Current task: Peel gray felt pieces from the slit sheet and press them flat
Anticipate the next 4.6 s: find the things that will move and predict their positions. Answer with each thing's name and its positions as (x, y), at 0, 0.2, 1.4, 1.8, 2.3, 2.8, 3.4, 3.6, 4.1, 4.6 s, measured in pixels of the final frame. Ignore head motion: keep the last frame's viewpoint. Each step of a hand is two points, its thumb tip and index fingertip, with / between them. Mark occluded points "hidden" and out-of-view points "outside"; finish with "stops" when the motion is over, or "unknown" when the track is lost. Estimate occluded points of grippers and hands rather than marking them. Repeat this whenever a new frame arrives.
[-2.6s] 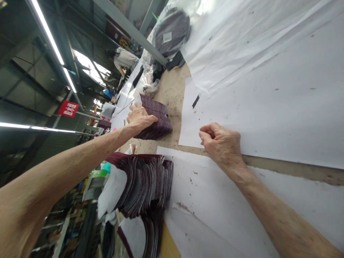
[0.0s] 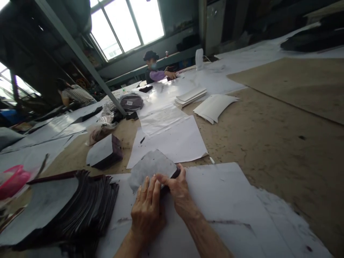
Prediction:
thick stack of gray and maroon felt pieces: (153, 172) (152, 171) (197, 162) stops
left hand: (156, 201)/(160, 179) (156, 201)/(161, 181) (170, 203)/(166, 186) (174, 209)/(176, 197) (178, 207)/(183, 205) (176, 203)/(181, 199) (174, 199)/(180, 197) stops
right hand: (162, 173)/(175, 163) (162, 174)/(178, 165) (191, 197)/(183, 185) unknown

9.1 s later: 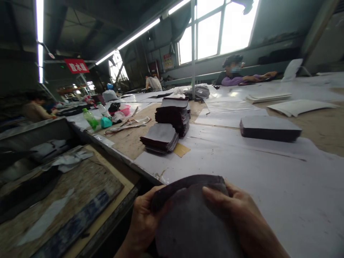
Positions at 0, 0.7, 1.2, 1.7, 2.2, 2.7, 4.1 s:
thin bundle of gray and maroon felt pieces: (192, 216) (174, 216) (171, 215) (161, 220) (162, 219) (141, 218) (143, 216)
left hand: (173, 201)/(173, 190) (159, 205)/(161, 193) (159, 214)/(160, 208) (150, 213)/(152, 200) (145, 206)/(149, 199) (130, 207)/(130, 201) (126, 220)/(125, 206)
right hand: (203, 190)/(200, 189) (184, 192)/(183, 188) (172, 192)/(172, 182) (178, 191)/(176, 179) (174, 194)/(172, 189) (177, 180)/(176, 190) (149, 208)/(148, 200)

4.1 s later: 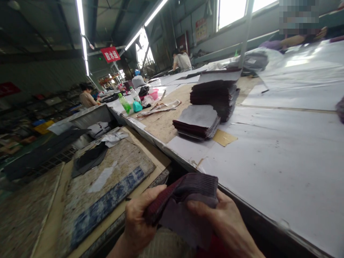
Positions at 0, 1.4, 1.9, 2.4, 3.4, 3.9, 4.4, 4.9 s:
thin bundle of gray and maroon felt pieces: (184, 206) (186, 215) (190, 205) (229, 196) outside outside outside outside
left hand: (165, 204)/(163, 190) (172, 199)/(176, 193) (176, 197)/(176, 184) (211, 197)/(209, 188) outside outside outside unknown

